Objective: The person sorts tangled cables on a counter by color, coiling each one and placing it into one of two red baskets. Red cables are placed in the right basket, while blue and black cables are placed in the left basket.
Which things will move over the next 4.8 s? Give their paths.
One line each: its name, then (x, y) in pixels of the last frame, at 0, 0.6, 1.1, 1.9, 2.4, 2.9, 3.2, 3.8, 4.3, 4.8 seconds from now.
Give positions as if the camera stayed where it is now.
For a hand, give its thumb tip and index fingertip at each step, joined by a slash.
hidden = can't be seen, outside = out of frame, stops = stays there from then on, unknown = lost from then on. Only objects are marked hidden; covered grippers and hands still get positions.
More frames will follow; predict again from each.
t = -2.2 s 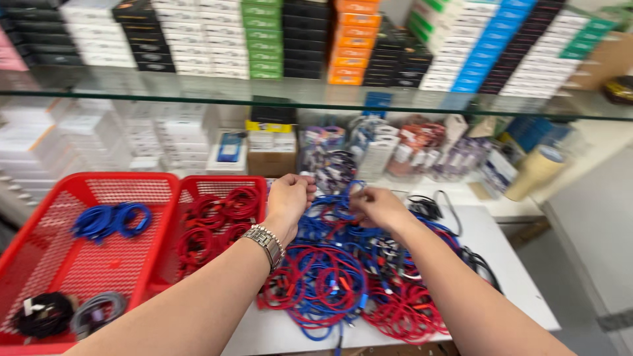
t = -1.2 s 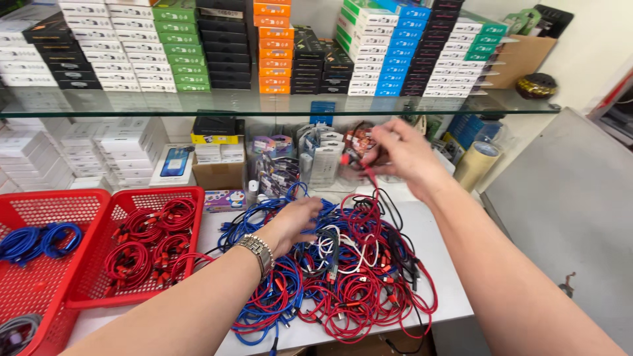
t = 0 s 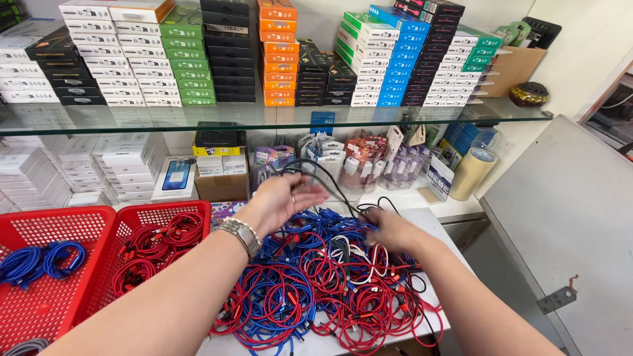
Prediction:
black cable: (324, 178) (370, 188) (345, 185) (310, 204) (327, 196) (283, 203) (284, 170) (258, 189) (279, 177) (267, 176)
left hand: (296, 172)/(308, 180) (327, 250)/(328, 235) (347, 185)/(344, 191) (295, 190)/(303, 195) (312, 186)/(308, 204) (281, 160)/(288, 167) (275, 159)/(285, 170) (263, 151)/(269, 164) (269, 160)/(277, 163) (265, 140)/(275, 138)
right hand: (370, 234)/(363, 218) (399, 153)/(384, 164) (380, 161)/(363, 162) (321, 217)/(320, 210) (354, 191)/(348, 204) (349, 209)/(351, 181) (334, 178)/(330, 180) (277, 207)/(266, 219) (341, 213)/(344, 215) (271, 262)/(275, 264)

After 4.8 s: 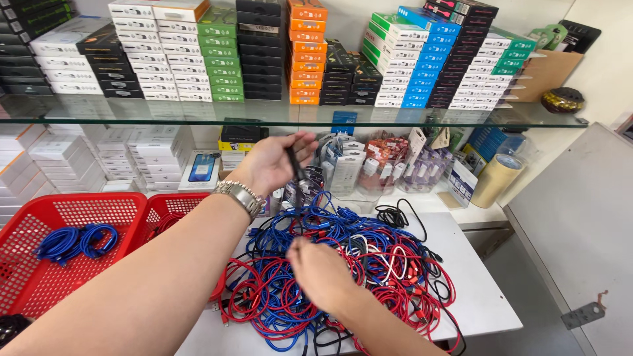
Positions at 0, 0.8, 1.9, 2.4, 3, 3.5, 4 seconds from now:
black cable: (295, 168) (342, 173) (331, 168) (296, 224) (305, 164) (311, 220) (323, 190)
left hand: (294, 134)/(304, 132) (337, 141)/(350, 150) (341, 170)/(334, 176) (320, 228)/(303, 237) (304, 135)/(313, 139) (336, 204)/(325, 231) (331, 154)/(334, 165)
right hand: (294, 252)/(297, 255) (358, 191)/(354, 197) (346, 202)/(331, 212) (393, 211)/(388, 213) (355, 251)/(349, 255) (377, 194)/(372, 199) (325, 226)/(324, 229)

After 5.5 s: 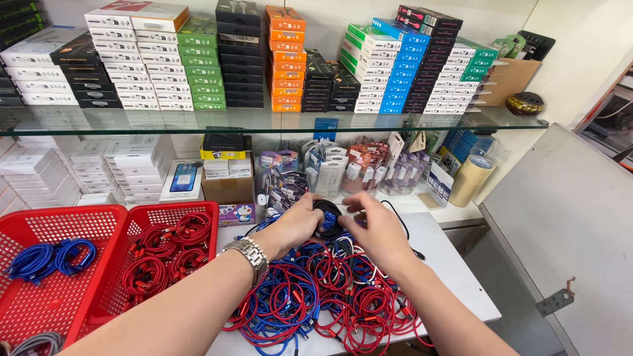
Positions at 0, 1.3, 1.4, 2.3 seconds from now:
black cable: (327, 218) (308, 215) (300, 216) (90, 270)
left hand: (323, 216)/(324, 200) (299, 208)/(295, 199) (291, 212)/(286, 202) (57, 274)/(64, 272)
right hand: (343, 220)/(348, 205) (329, 205)/(321, 207) (319, 210)/(313, 209) (112, 254)/(113, 246)

